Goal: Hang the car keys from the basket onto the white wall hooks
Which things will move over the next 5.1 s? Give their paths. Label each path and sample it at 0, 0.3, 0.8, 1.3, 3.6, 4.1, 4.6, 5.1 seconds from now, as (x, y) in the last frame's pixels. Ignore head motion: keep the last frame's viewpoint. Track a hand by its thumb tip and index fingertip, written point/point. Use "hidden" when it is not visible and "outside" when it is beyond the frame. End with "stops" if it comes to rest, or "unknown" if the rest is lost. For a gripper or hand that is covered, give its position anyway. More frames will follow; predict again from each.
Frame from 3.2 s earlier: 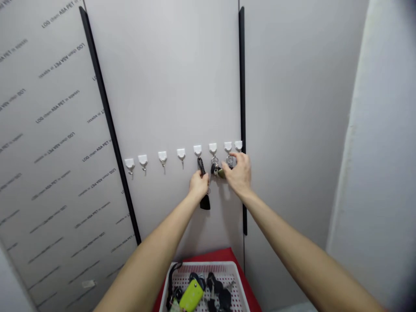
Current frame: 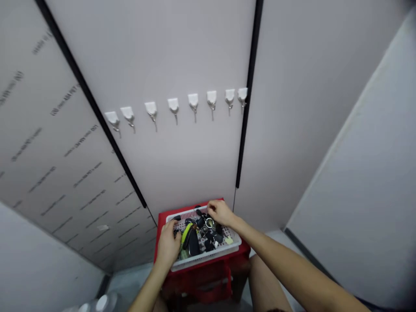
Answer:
black fob with leather strap: (192, 241) (188, 240) (188, 240) (188, 240) (128, 166) (123, 163) stops
neon green key case with lanyard: (185, 236) (185, 236) (185, 236) (185, 236) (185, 236) (185, 236) (187, 237) (179, 226)
left hand: (178, 233)/(179, 223) (177, 235)/(180, 224) (169, 197)/(172, 207) (160, 151)/(172, 177) (106, 127)/(106, 126) (164, 218)/(167, 213) (167, 216)/(170, 217) (167, 196)/(165, 194)
right hand: (210, 209)/(207, 212) (192, 209)/(194, 204) (192, 189)/(198, 201) (199, 144)/(198, 169) unknown

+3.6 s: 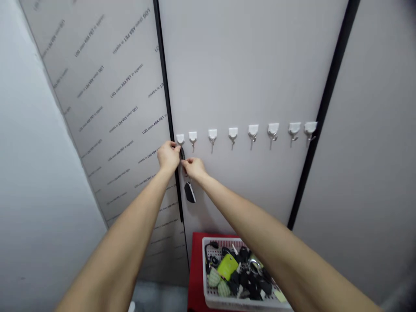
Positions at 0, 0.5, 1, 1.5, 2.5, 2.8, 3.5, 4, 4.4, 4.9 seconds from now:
neon green key case with lanyard: (225, 270) (225, 270) (226, 270) (225, 256) (197, 183) (206, 186) (197, 189) stops
keys with metal clip: hidden hidden hidden hidden hidden hidden hidden (228, 252) (227, 243) (229, 234)
left hand: (178, 145)/(177, 144) (209, 240)/(212, 235) (209, 238)/(211, 240) (220, 218)/(217, 215) (194, 139)/(191, 139) (195, 142)/(192, 140) (226, 245)/(229, 239) (222, 248)/(224, 250) (220, 240)/(226, 241) (228, 232)/(228, 223)

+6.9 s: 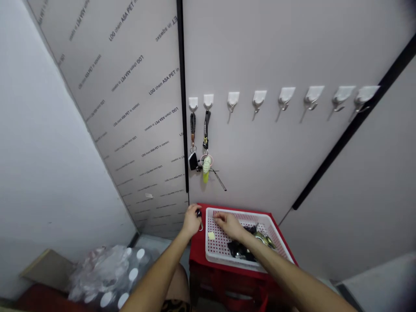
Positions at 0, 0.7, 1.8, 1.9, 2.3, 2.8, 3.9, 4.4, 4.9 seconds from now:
keys with metal clip: (199, 217) (217, 191) (228, 137) stops
keys with round ornament: (263, 240) (263, 240) (263, 240) (263, 240) (261, 239) (258, 225) (233, 233) (230, 231) (237, 224)
left hand: (198, 217)/(202, 208) (216, 187)/(213, 180) (235, 169)/(238, 157) (237, 200)/(243, 192) (238, 237)/(243, 238) (257, 235)/(258, 221) (226, 232)/(232, 230) (225, 219)/(229, 223) (234, 220)/(236, 217)
right hand: (216, 219)/(212, 220) (219, 205)/(208, 198) (245, 166)/(241, 164) (250, 199)/(245, 198) (262, 246)/(251, 234) (257, 217)/(256, 216) (241, 231)/(237, 230) (235, 231)/(231, 224) (240, 212)/(239, 216)

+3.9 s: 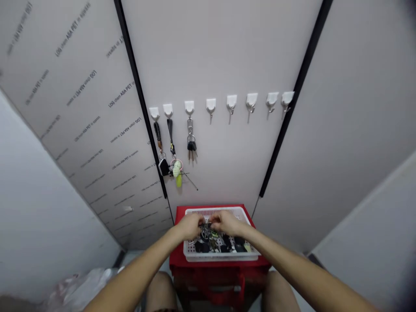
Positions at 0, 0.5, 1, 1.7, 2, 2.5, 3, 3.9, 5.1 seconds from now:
keys with round ornament: (207, 231) (205, 230) (209, 222) (212, 133) (209, 140) stops
black keys on ring: hidden hidden hidden (227, 224) (227, 224) (222, 224) (220, 215) (225, 187) (231, 128)
left hand: (199, 231)/(205, 228) (198, 219)/(203, 222) (205, 218)/(207, 215) (211, 133)/(214, 124) (213, 182)/(217, 174) (216, 234)/(218, 225) (216, 216)/(216, 221) (224, 183)/(226, 182) (211, 186)/(216, 184)
right hand: (212, 227)/(209, 228) (207, 228)/(204, 223) (209, 210)/(209, 214) (212, 117)/(213, 118) (224, 150)/(220, 145) (228, 228)/(223, 226) (223, 210)/(224, 214) (231, 178)/(232, 182) (238, 148)/(233, 144)

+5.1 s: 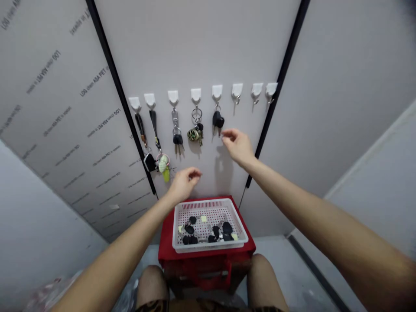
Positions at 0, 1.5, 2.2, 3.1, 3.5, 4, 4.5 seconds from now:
black keys on ring: (190, 226) (237, 123) (233, 121) stops
black keys on ring: (214, 234) (214, 234) (214, 234) (208, 230) (207, 220) (237, 158) hidden
black key bunch: (189, 240) (189, 240) (189, 240) (188, 217) (197, 235) stops
left hand: (197, 179)/(201, 178) (235, 134)/(242, 119) (203, 216)/(209, 208) (189, 213)/(190, 209) (203, 225)/(204, 216) (225, 169)/(228, 159) (241, 155)/(245, 150)
right hand: (223, 141)/(219, 137) (244, 106)/(247, 112) (230, 177)/(225, 174) (211, 228)/(202, 223) (213, 217)/(213, 221) (240, 150)/(239, 154) unknown

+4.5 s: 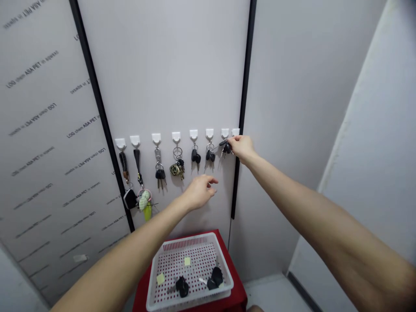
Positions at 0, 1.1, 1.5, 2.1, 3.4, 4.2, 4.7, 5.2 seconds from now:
black fob with leather strap: (127, 185) (127, 185) (127, 185) (127, 185) (127, 185) (127, 185) (125, 170) hidden
keys with metal clip: (159, 170) (159, 170) (159, 170) (159, 170) (159, 170) (159, 170) (156, 169) (150, 153)
black keys on ring: (215, 278) (198, 255) (212, 217) (235, 155) (232, 153) stops
left hand: (215, 190)/(218, 184) (196, 263)/(199, 250) (207, 222)/(210, 215) (209, 199)/(211, 190) (169, 250)/(169, 255) (146, 172)/(156, 199) (139, 178)/(124, 171) unknown

